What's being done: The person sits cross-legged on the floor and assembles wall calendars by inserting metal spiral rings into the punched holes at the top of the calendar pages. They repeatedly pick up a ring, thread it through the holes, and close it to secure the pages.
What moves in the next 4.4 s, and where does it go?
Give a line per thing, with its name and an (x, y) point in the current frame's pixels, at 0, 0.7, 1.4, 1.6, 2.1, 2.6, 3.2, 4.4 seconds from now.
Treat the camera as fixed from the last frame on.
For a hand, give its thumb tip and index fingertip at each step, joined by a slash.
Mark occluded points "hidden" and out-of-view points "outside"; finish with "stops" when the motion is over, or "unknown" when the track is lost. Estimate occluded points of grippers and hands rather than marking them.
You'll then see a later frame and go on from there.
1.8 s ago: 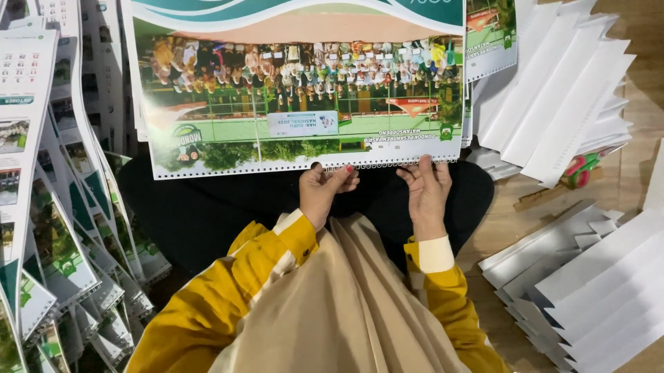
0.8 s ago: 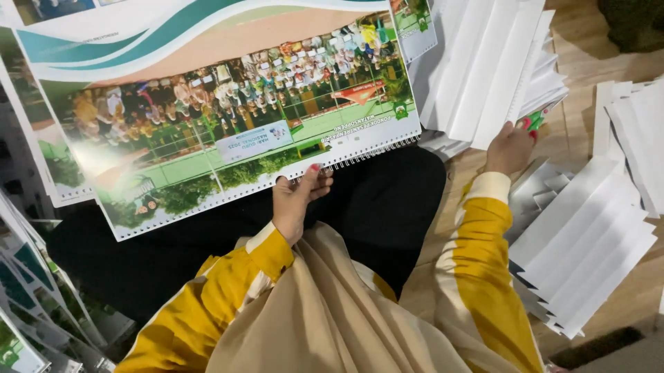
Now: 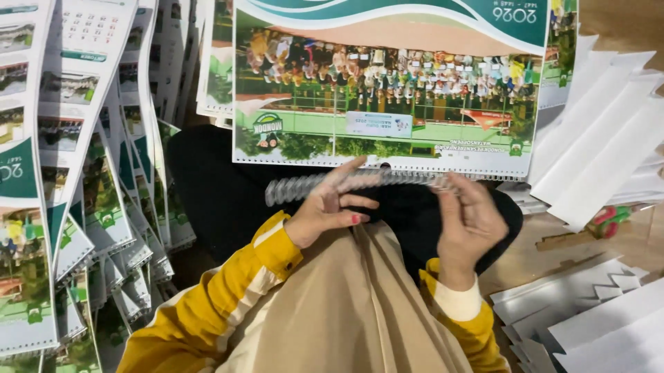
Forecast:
metal spiral ring: (358, 182) (306, 177) (310, 181) (342, 214) (336, 223) (334, 210) (320, 185) (306, 165)
left hand: (361, 217)/(362, 160) (292, 179)/(294, 171) (246, 167)/(252, 162) (242, 164)/(239, 150) (241, 162)/(233, 142) (341, 221)/(347, 225) (293, 185)/(299, 175) (277, 155)/(281, 168)
right hand: (450, 189)/(460, 176) (372, 180)/(367, 176) (377, 177)/(373, 178) (385, 181)/(378, 176) (381, 175)/(373, 171) (382, 180)/(365, 187) (367, 186)/(364, 177) (358, 166)/(362, 178)

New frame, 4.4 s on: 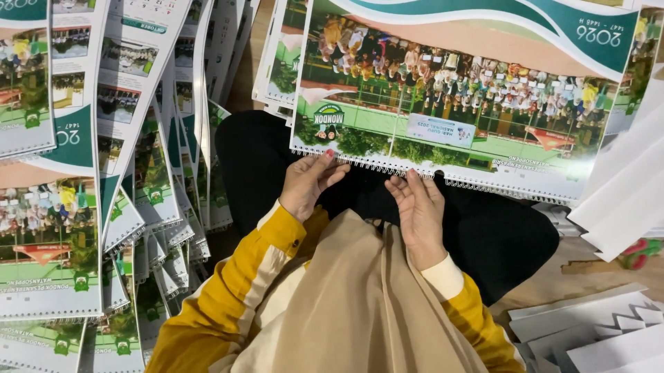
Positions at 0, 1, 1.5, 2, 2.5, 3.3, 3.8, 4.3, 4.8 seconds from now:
metal spiral ring: (358, 165) (359, 165) (360, 166) (362, 164) (363, 164) (364, 168) (365, 169) (362, 171) (367, 175)
left hand: (331, 151)/(331, 164) (331, 152)/(322, 158) (323, 159)/(318, 156) (323, 153)/(316, 149) (343, 161)/(335, 157) (299, 149)/(302, 149) (301, 151)/(297, 145) (288, 147)/(296, 144) (300, 157)/(302, 155)
right hand: (412, 172)/(414, 184) (408, 167)/(408, 179) (406, 173)/(409, 175) (413, 170)/(414, 177) (417, 173)/(416, 174) (432, 168)/(433, 179) (430, 170)/(431, 183) (429, 173)/(434, 188) (404, 175)/(412, 189)

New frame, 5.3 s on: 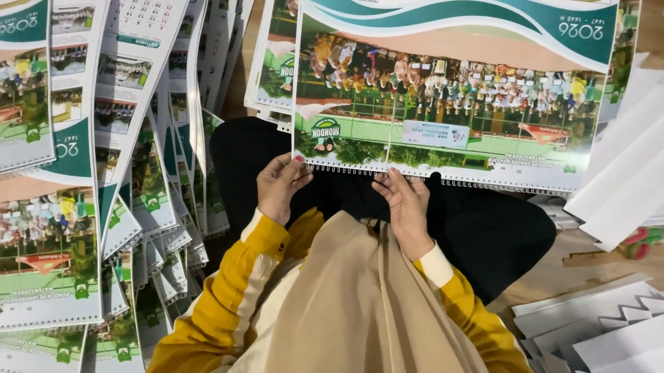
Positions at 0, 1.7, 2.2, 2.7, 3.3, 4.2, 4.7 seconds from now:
wall calendar with green group-photo cover: hidden (436, 52) (422, 46) stops
right hand: (392, 169)/(400, 182) (463, 185)/(460, 176) (546, 159)/(560, 154) (542, 159)/(549, 155) (554, 158)/(553, 152) (555, 163)/(554, 161) (554, 154)/(561, 147)

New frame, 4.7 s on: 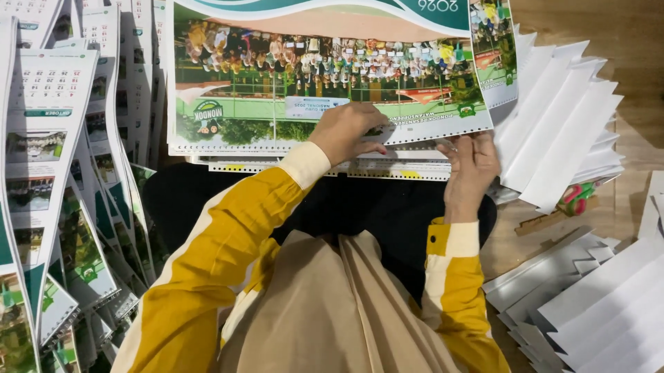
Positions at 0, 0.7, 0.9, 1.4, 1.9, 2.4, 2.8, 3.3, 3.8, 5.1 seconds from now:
left hand: (386, 152)/(386, 124) (385, 153)/(386, 120) (384, 153)/(385, 119) (386, 148)/(389, 117) (403, 142)/(403, 117) (395, 144)/(414, 120) (373, 60)/(393, 31) (415, 146)/(418, 124) (412, 143)/(418, 117) (425, 143)/(428, 120)
right hand: (462, 137)/(467, 130) (454, 136)/(459, 127) (456, 137)/(459, 127) (457, 133)/(460, 121) (441, 137)/(446, 134) (465, 138)/(460, 128) (467, 144)/(468, 137) (479, 134)/(487, 121) (471, 136)/(482, 124) (454, 138)/(462, 133)

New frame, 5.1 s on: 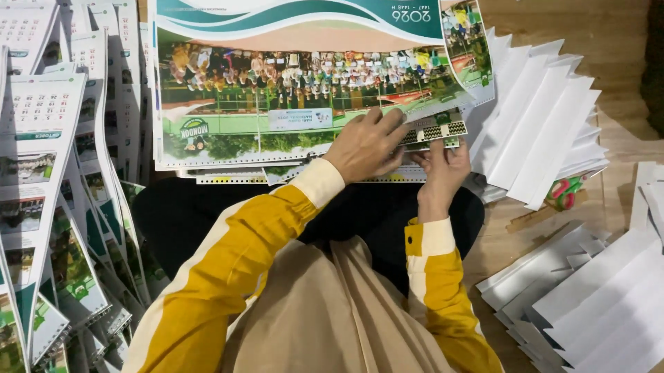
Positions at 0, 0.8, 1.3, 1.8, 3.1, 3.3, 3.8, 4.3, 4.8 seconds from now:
wall calendar with green group-photo cover: (306, 81) (301, 84) (297, 78) (300, 78) (315, 179) (329, 187) (348, 158) (366, 20) (343, 63)
left hand: (405, 147)/(407, 125) (261, 13)/(266, 20) (396, 138)/(402, 125) (395, 126)/(401, 115) (166, 192)/(130, 188) (193, 209)/(184, 210) (218, 147)/(200, 124) unknown
right hand: (435, 141)/(443, 136) (445, 142)/(439, 156) (442, 135)/(447, 120) (445, 132)/(446, 122) (436, 151)/(433, 142) (440, 150)/(447, 147) (471, 137)/(475, 116) (553, 22)/(602, 14) (473, 110)/(497, 80)

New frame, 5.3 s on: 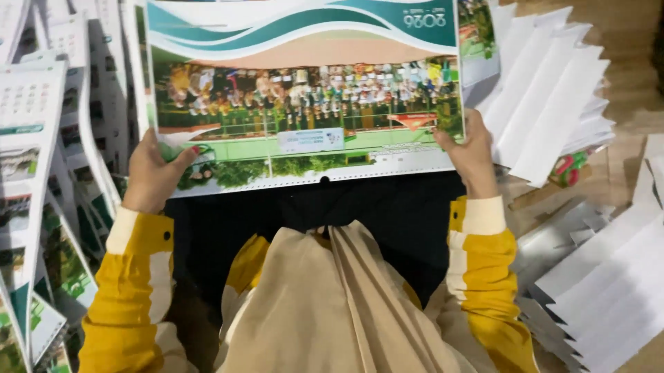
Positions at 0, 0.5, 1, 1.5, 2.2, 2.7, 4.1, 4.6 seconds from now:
metal spiral ring: hidden hidden hidden hidden (391, 198) (389, 187) (392, 177) (391, 176)
white accordion-folded paper: (542, 93) (541, 98) (544, 103) (559, 100) (550, 100) stops
left hand: (195, 150)/(164, 134) (187, 150)/(148, 139) (179, 153)/(141, 139) (175, 146)/(160, 136) (355, 197)/(362, 184) (365, 186)/(367, 182) (369, 175)/(367, 181) (366, 174)/(359, 182)
right hand: (435, 133)/(452, 114) (483, 132)/(500, 139) (546, 156)/(553, 153) (521, 124)/(517, 125) (470, 195)/(461, 189) (452, 180)/(444, 174) (440, 169)/(440, 175) (437, 167)/(434, 171)

